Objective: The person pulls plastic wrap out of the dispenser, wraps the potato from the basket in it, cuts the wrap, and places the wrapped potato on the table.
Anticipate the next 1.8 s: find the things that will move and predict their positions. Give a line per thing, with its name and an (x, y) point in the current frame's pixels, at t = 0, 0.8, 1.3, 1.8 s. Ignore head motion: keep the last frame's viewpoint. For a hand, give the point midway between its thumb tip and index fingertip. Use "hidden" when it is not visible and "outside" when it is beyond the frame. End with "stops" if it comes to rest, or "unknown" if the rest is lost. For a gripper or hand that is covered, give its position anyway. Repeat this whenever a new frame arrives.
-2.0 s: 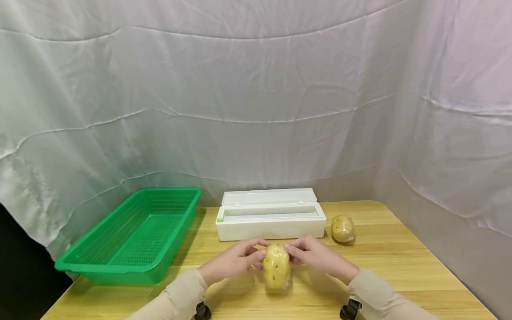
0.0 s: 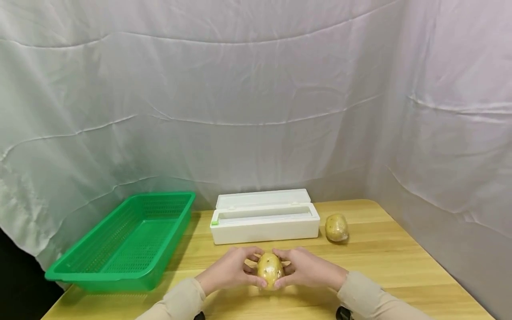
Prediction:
plastic-wrapped potato: (270, 269) (275, 268) (306, 241) hidden
left hand: (267, 269) (264, 263) (258, 264) unknown
right hand: (273, 267) (273, 266) (305, 240) unknown

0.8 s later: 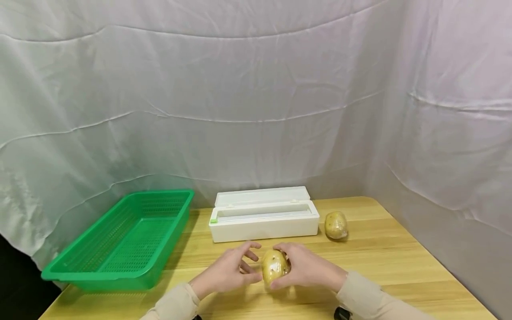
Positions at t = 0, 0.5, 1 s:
plastic-wrapped potato: (274, 267) (305, 239) hidden
right hand: (273, 265) (305, 238) unknown

